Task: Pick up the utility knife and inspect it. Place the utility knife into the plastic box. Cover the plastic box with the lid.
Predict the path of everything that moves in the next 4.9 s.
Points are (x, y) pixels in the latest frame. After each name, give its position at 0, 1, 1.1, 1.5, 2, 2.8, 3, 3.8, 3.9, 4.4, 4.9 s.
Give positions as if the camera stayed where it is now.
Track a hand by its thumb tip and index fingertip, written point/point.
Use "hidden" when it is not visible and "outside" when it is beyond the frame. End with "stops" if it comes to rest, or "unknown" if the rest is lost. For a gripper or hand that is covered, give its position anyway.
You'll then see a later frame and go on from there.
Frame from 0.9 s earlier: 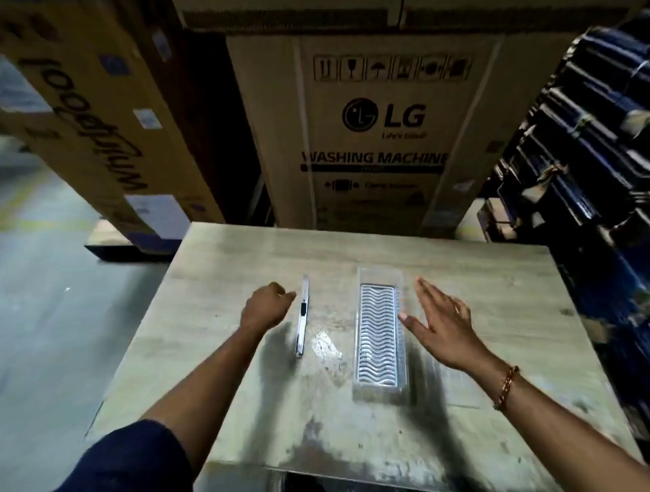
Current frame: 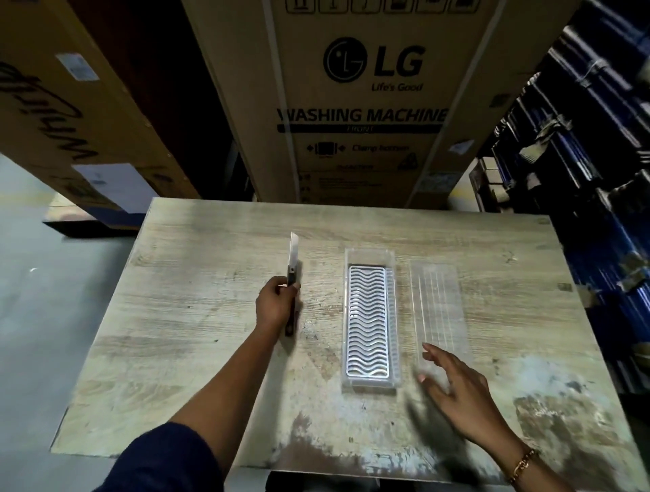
silver utility knife: (292, 283) (340, 293) (340, 296) (325, 326) (345, 321) (367, 314) (373, 306) (374, 323) stops
translucent plastic lid: (440, 320) (440, 320) (440, 320) (440, 320) (440, 320) (440, 320) (440, 320) (449, 316) (458, 308) (371, 311) (371, 317)
left hand: (297, 285)/(295, 285) (337, 312)/(345, 269) (337, 317)/(347, 273) (326, 329)/(336, 296) (285, 328)/(286, 330) (368, 314)/(372, 305) (372, 305)/(370, 309) (334, 352)/(340, 351) (357, 337)/(363, 337) (350, 328)/(353, 312) (357, 333)/(344, 303)
right hand: (419, 376)/(421, 343) (368, 377)/(357, 379) (373, 383)/(363, 385) (389, 403)/(379, 407) (397, 409)/(389, 415) (428, 423)/(419, 426) (443, 419)/(439, 410) (461, 333)/(476, 326) (475, 323)/(488, 315) (396, 330)/(399, 328) (387, 335)/(404, 311)

